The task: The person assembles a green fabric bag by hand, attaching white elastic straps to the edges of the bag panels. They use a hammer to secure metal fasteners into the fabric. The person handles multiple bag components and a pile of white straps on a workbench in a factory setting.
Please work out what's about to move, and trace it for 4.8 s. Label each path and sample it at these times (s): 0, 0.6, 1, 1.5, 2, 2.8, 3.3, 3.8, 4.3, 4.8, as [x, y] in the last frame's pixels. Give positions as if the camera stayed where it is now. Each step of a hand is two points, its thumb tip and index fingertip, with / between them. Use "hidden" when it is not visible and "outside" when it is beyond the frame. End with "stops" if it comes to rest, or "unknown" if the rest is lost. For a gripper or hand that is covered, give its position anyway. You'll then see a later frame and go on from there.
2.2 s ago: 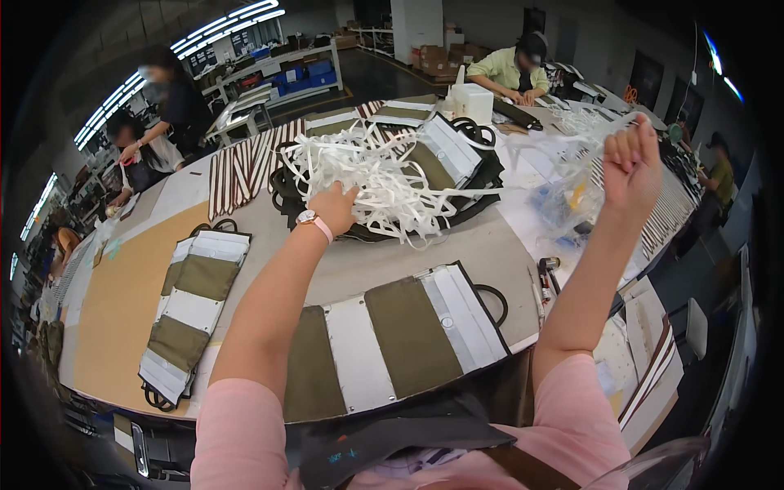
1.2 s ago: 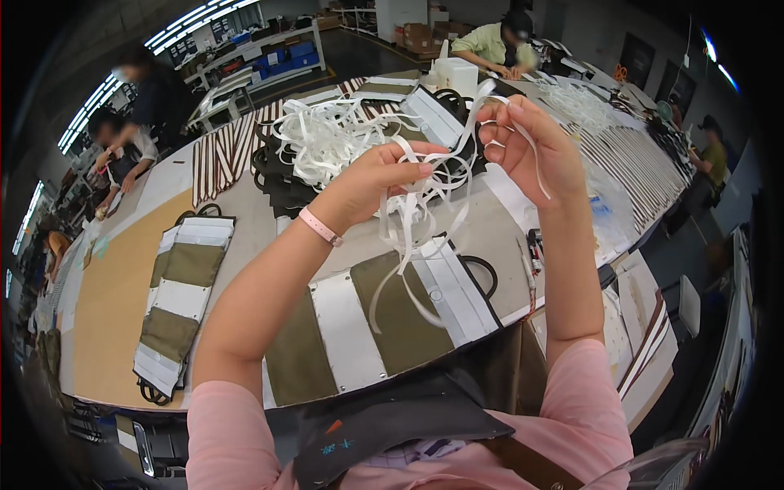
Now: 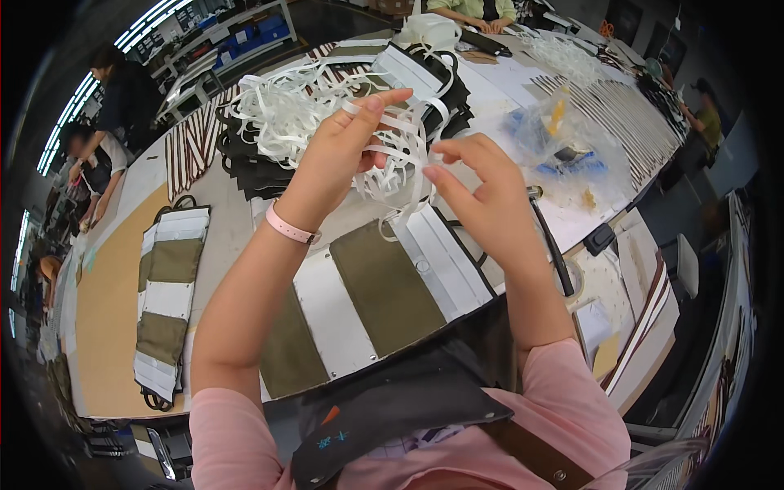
small bunch of white straps: [404, 147] [401, 144] [435, 146] [379, 123] [375, 150] [427, 215] [361, 235] [322, 260] [284, 225] [331, 267]
left hand: [376, 93]/[403, 96] [378, 100]/[400, 101] [347, 53]/[373, 52] [275, 25]/[293, 19] [280, 49]/[322, 38] [334, 202]/[340, 188] [366, 254]/[376, 214] [338, 262]/[355, 263] [184, 202]/[205, 202] [246, 212]/[270, 190]
right hand: [432, 174]/[437, 150] [414, 205]/[413, 197] [518, 241]/[522, 244] [490, 285]/[516, 299] [435, 248]/[460, 197] [457, 238]/[459, 231] [401, 282]/[398, 288] [379, 310]/[378, 296] [565, 226]/[558, 231] [444, 277]/[426, 224]

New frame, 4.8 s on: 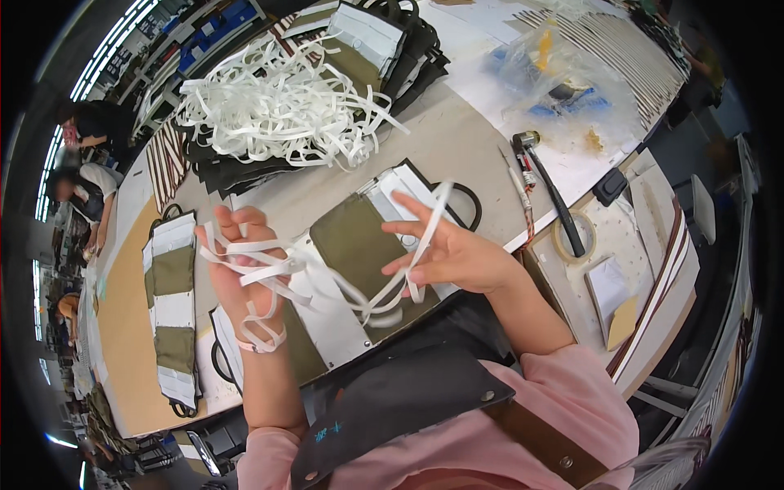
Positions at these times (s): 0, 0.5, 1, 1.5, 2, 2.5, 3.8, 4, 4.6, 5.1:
large pile of white straps: [284, 105] [284, 105] [284, 105] [284, 105] [284, 105] [264, 117] [289, 89] stops
small bunch of white straps: [292, 269] [309, 333] [176, 335] [86, 264] outside hidden hidden hidden hidden hidden
single white strap: hidden [399, 272] [355, 279] [524, 230] [412, 191] [390, 189] [351, 287] [327, 288] [335, 264] [316, 285]
left hand: [199, 230]/[213, 205] [242, 273]/[340, 305] [109, 312]/[121, 312] [51, 261]/[59, 242] outside [204, 145]/[209, 142] [315, 298]/[321, 291] [245, 333]/[247, 333] [266, 312]/[269, 317] [267, 333]/[276, 323]
right hand: [420, 259]/[397, 197] [393, 328]/[373, 281] [457, 214]/[460, 219] [552, 162]/[544, 157] [419, 208]/[415, 206] [419, 211]/[416, 209] [392, 285]/[389, 283] [435, 232]/[435, 236] [429, 203]/[441, 202] [367, 218]/[353, 200]

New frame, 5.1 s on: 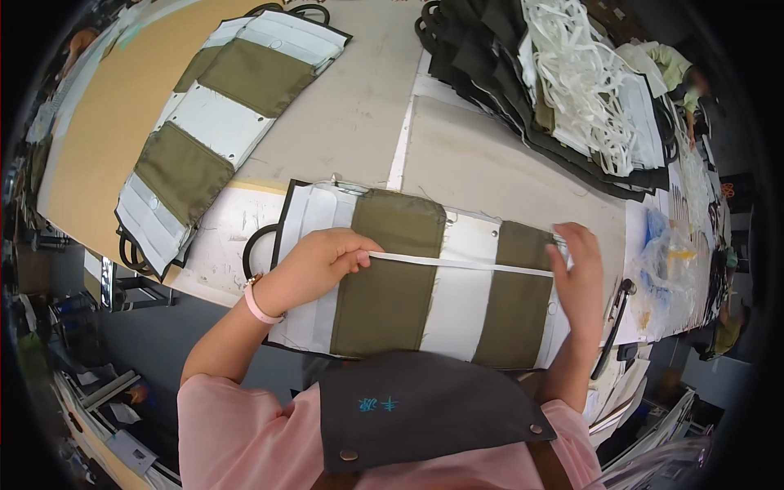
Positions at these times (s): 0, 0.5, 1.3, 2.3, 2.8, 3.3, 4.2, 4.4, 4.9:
single white strap: [468, 263] [448, 212] [444, 204] [449, 204] [454, 205] [461, 209] [464, 218] stops
left hand: [356, 257]/[375, 254] [342, 235]/[347, 194] [344, 247]/[339, 202] [338, 238]/[341, 193] [338, 234]/[345, 193] [354, 249]/[352, 196] [371, 261]/[366, 198] stops
right hand: [549, 252]/[555, 229] [397, 203]/[398, 207] [357, 190]/[368, 198] [407, 216]/[382, 198] [400, 218]/[381, 201] [409, 223]/[391, 204] [456, 228]/[436, 213] [464, 235]/[446, 220] [461, 231]/[446, 216]

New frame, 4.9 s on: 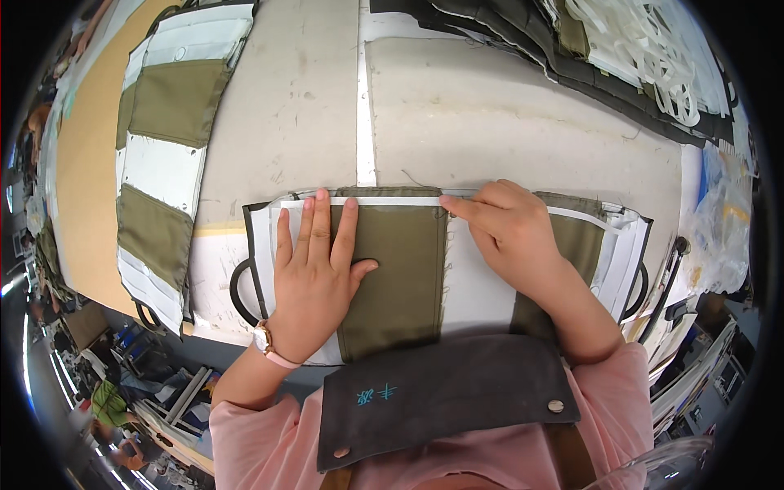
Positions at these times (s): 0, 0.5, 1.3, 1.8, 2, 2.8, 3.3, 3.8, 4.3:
left hand: [365, 264]/[347, 200] [389, 265]/[365, 196] [410, 275]/[389, 201] [440, 272]/[440, 192] [439, 274]/[437, 193] [439, 269]/[440, 203] [478, 229]/[502, 195] [495, 273]/[521, 213] [493, 277]/[521, 203]
right hand: [474, 217]/[449, 204] [469, 221]/[448, 204] [488, 222]/[466, 208] [526, 215]/[540, 214] [533, 204]/[548, 214] [526, 199]/[538, 210] [544, 205]/[566, 209] [580, 202]/[590, 210] [580, 203]/[591, 216]

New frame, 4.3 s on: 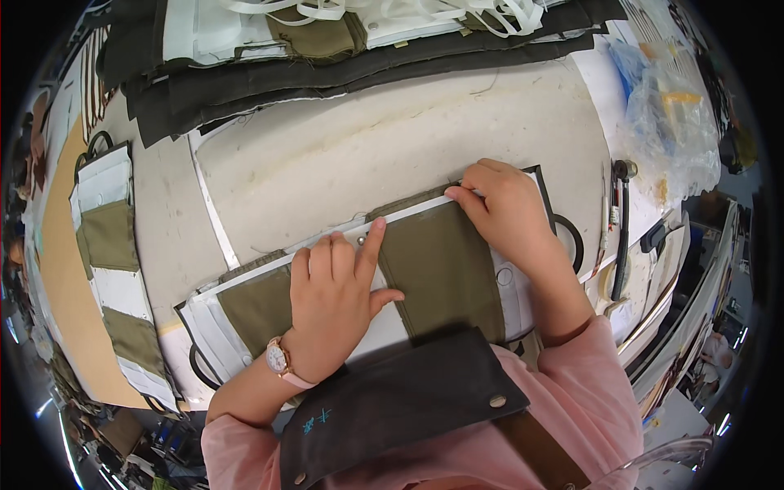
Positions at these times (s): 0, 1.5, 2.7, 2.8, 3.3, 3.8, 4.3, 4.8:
left hand: [391, 297]/[378, 222] [421, 259]/[437, 208] [441, 247]/[470, 193] [445, 246]/[472, 191] outside outside [223, 323]/[202, 302] [230, 323]/[208, 301]
right hand: [452, 190]/[473, 196] [493, 193]/[507, 191] [507, 201]/[513, 176] [470, 229]/[469, 190] [443, 248]/[421, 226] [275, 319]/[250, 304] [230, 282]/[216, 267] [234, 289]/[215, 288]

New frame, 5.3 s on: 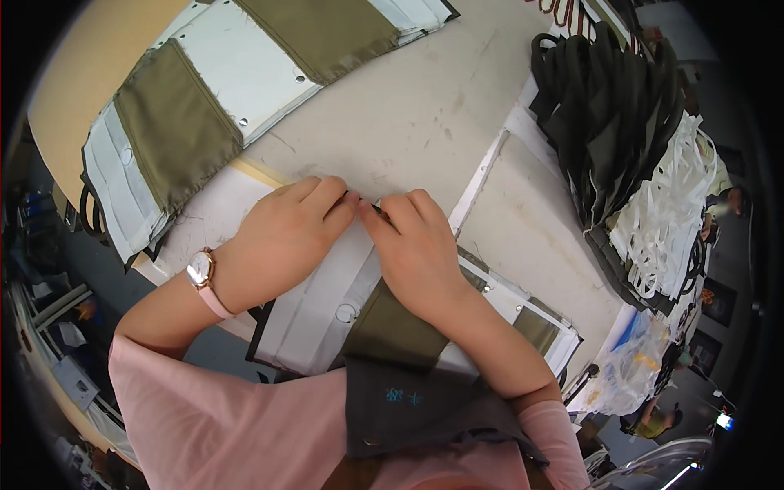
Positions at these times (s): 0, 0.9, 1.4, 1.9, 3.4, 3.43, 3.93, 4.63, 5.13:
left hand: [329, 233]/[348, 202] [353, 271]/[371, 215] [356, 261]/[375, 206] [360, 264]/[392, 229] [374, 287]/[408, 241] [375, 289]/[408, 241] [384, 292]/[410, 240] [384, 282]/[401, 233] [387, 272]/[406, 231]
right hand: [380, 241]/[369, 208] [398, 241]/[389, 220] [408, 243]/[406, 223] [416, 230]/[421, 230] [442, 251]/[447, 245] [442, 250]/[447, 244] [433, 246]/[435, 239] [425, 274]/[423, 257] [423, 266]/[417, 248]

